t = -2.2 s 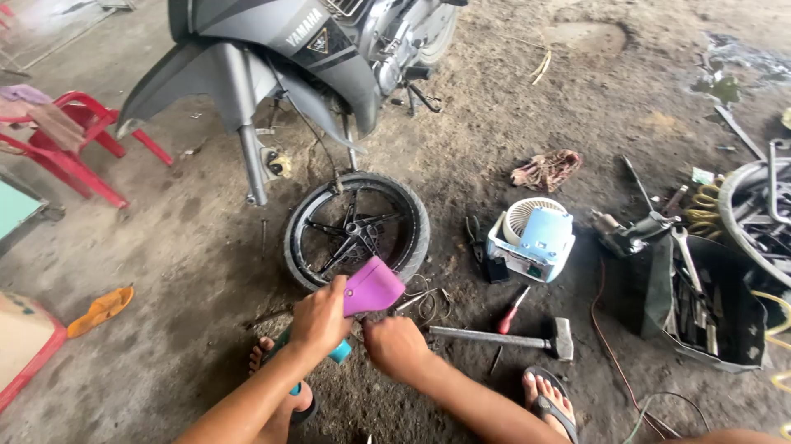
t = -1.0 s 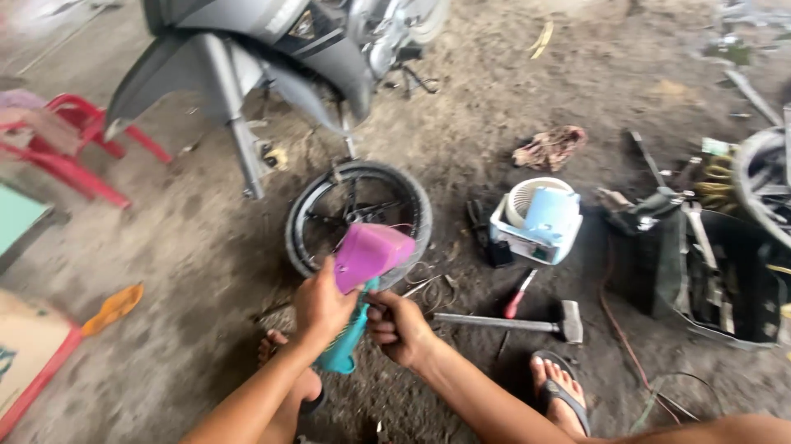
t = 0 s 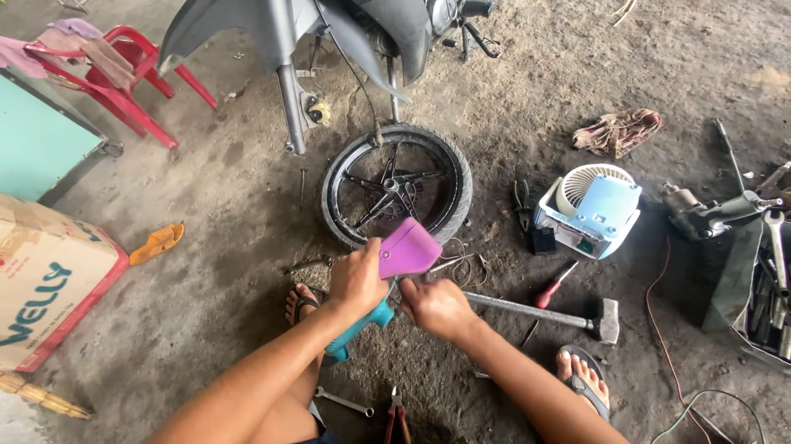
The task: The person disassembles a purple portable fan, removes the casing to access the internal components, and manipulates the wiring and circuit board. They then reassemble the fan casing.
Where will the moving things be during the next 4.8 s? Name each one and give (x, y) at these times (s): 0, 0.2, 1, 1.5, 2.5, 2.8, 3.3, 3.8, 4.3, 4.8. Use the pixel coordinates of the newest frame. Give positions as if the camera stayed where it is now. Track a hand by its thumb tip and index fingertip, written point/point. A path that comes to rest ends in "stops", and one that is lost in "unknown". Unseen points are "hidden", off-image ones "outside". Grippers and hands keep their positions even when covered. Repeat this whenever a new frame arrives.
purple portable fan with teal grille: (392, 261) (392, 264) (389, 249) (385, 247) (394, 248) (391, 249) (402, 259) (396, 255) (396, 260) (396, 262)
left hand: (386, 273)/(380, 248) (385, 276)/(382, 251) (389, 261)/(377, 236) (386, 259)/(374, 236) (392, 260)/(383, 231) (388, 261)/(383, 232) (384, 269)/(394, 234) (374, 266)/(382, 225) stops
right hand: (402, 299)/(409, 296) (402, 298)/(406, 301) (398, 282)/(404, 293) (411, 263)/(397, 292) (408, 284)/(406, 294) (402, 292)/(405, 283) (404, 293)/(399, 293) (401, 289)/(399, 288) (400, 291)/(402, 296) (395, 292)/(402, 292)

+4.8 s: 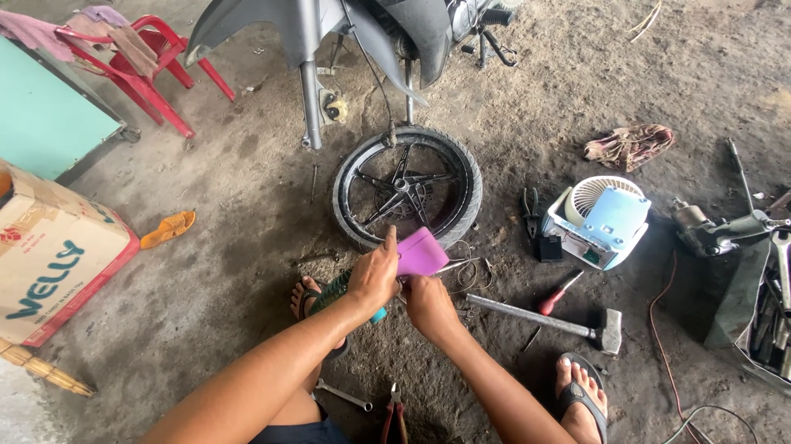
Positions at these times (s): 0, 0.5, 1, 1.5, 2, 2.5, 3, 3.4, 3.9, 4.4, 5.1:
purple portable fan with teal grille: (407, 261) (401, 254) (429, 254) (439, 267) (440, 268) (440, 265) (438, 260) (427, 252) (429, 251) (435, 262) (430, 269)
small dark metal key tool: (404, 284) (402, 276) hidden hidden hidden hidden hidden hidden (435, 333) stops
left hand: (381, 268)/(391, 224) (380, 262)/(385, 217) (412, 263)/(424, 231) (434, 306)/(438, 236) (430, 299)/(445, 249) (428, 296)/(445, 245) (436, 273)/(432, 245) (432, 265)/(405, 220) (433, 259)/(408, 215) (429, 304)/(452, 242) (424, 295)/(441, 238)
right hand: (403, 292)/(410, 292) (400, 281)/(408, 276) (489, 225)/(442, 241) (454, 251)/(447, 256) (458, 252)/(448, 255) (459, 247)/(449, 246) (467, 246)/(458, 238) (438, 262)/(441, 235) (443, 253)/(448, 232) (469, 239)/(454, 240) (467, 232)/(445, 247)

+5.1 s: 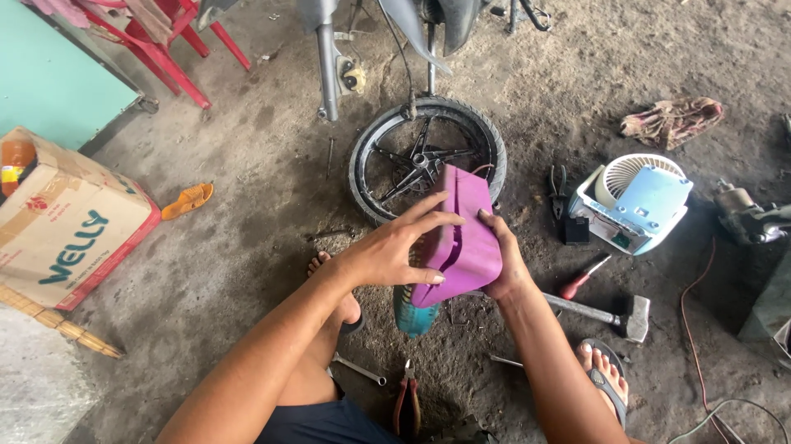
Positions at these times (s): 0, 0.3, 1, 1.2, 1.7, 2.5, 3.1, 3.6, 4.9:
purple portable fan with teal grille: (447, 252) (448, 258) (454, 248) (455, 250) (458, 250) (425, 240) (408, 237) (412, 240) (472, 258)
small dark metal key tool: (454, 317) (454, 317) (454, 317) (454, 317) (454, 317) (454, 317) (454, 317) (455, 309) (473, 312)
left hand: (440, 280)/(459, 220) (443, 281)/(454, 220) (459, 267)/(463, 214) (461, 267)/(465, 218) (471, 259)/(472, 211) (424, 240)/(413, 222) (398, 240)/(389, 223) (395, 242)/(391, 238) (457, 265)/(457, 253)
right hand: (488, 212)/(465, 228) (486, 217)/(466, 227) (476, 210)/(451, 222) (475, 209)/(448, 222) (480, 208)/(452, 222) (484, 215)/(474, 231) (463, 337)/(461, 325) (452, 329)/(450, 313) (506, 304)/(496, 297)

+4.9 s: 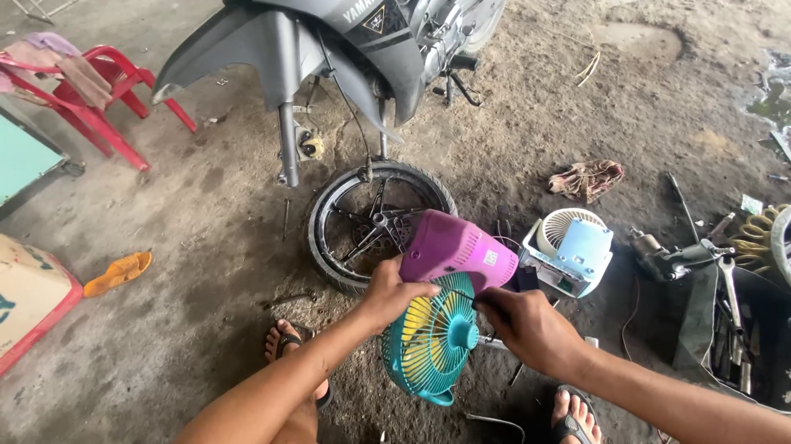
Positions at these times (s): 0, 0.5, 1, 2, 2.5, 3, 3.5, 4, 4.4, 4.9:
purple portable fan with teal grille: (445, 284) (440, 284) (432, 285) (443, 299) (439, 296) (439, 300) (444, 296) (437, 289) (439, 287) (429, 281)
small dark metal key tool: (478, 303) (475, 299) (460, 301) (467, 303) (461, 312) (463, 307) (456, 315) (456, 306) (458, 300) (448, 295)
left hand: (433, 291)/(430, 281) (425, 294)/(424, 277) (430, 297)/(426, 285) (438, 307)/(439, 291) (435, 309)/(433, 276) (433, 314)/(432, 288) (440, 309)/(438, 276) (439, 301)/(430, 273) (438, 297)/(431, 272) (433, 290)/(425, 266)
right hand: (485, 314)/(475, 311) (485, 308)/(477, 305) (479, 319)/(473, 304) (473, 325)/(464, 304) (469, 326)/(455, 318) (479, 324)/(465, 304) (464, 321)/(474, 330) (472, 316)/(480, 320) (473, 308)/(480, 313) (465, 304)/(472, 300)

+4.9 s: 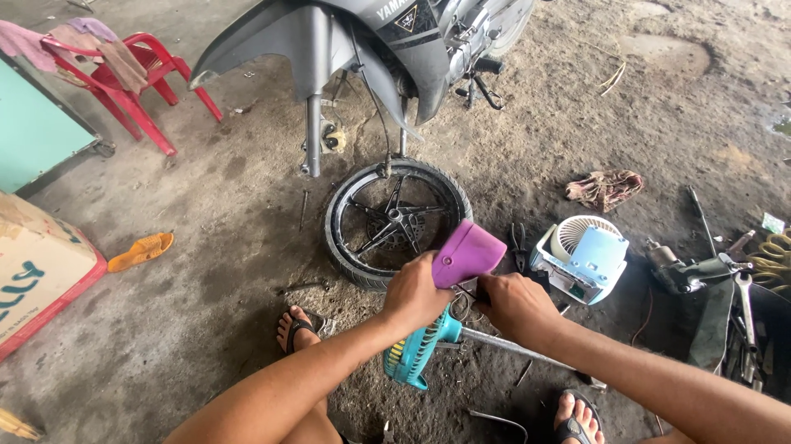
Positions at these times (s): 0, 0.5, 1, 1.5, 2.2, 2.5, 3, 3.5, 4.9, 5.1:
small dark metal key tool: (468, 292) (474, 295) (473, 294) (471, 284) (467, 276) (471, 280) (472, 299) (475, 297) stops
right hand: (479, 306)/(486, 303) (482, 307)/(491, 309) (481, 306)/(489, 305) (475, 296)/(481, 283) (472, 273)/(474, 285) (486, 294)/(473, 282) (477, 315)/(483, 328) (475, 309)/(485, 315) (478, 300)/(490, 305) (478, 301)/(488, 302)

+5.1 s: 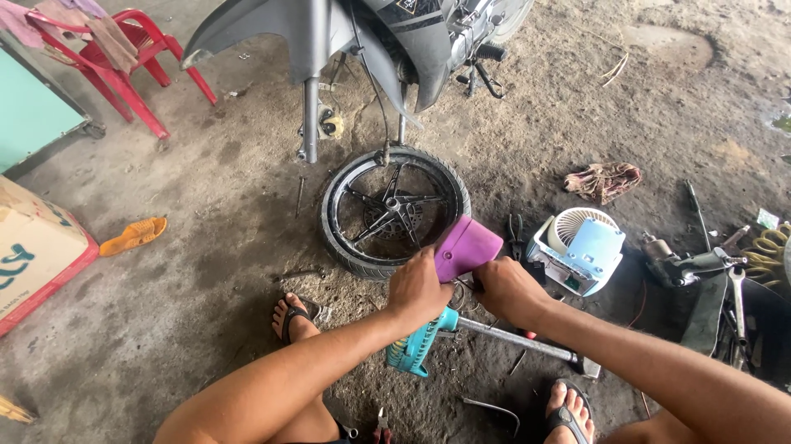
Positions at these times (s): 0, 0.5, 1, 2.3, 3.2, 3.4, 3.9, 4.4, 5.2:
purple portable fan with teal grille: (447, 273) (446, 269) (448, 271) (450, 267) (444, 266) (437, 277) (450, 300) (441, 305) (435, 295)
left hand: (449, 283)/(439, 258) (450, 277)/(441, 255) (447, 281)/(439, 258) (448, 278)/(438, 250) (447, 273)/(439, 249) (441, 283)/(434, 266) (455, 309)/(450, 273) (440, 317)/(435, 277) (470, 312)/(463, 263)
right hand: (474, 294)/(484, 295) (475, 303)/(488, 307) (475, 289)/(483, 295) (475, 289)/(484, 290) (490, 285)/(485, 277) (533, 282)/(511, 273) (457, 283)/(469, 249) (445, 269)/(451, 260) (467, 279)/(459, 291)

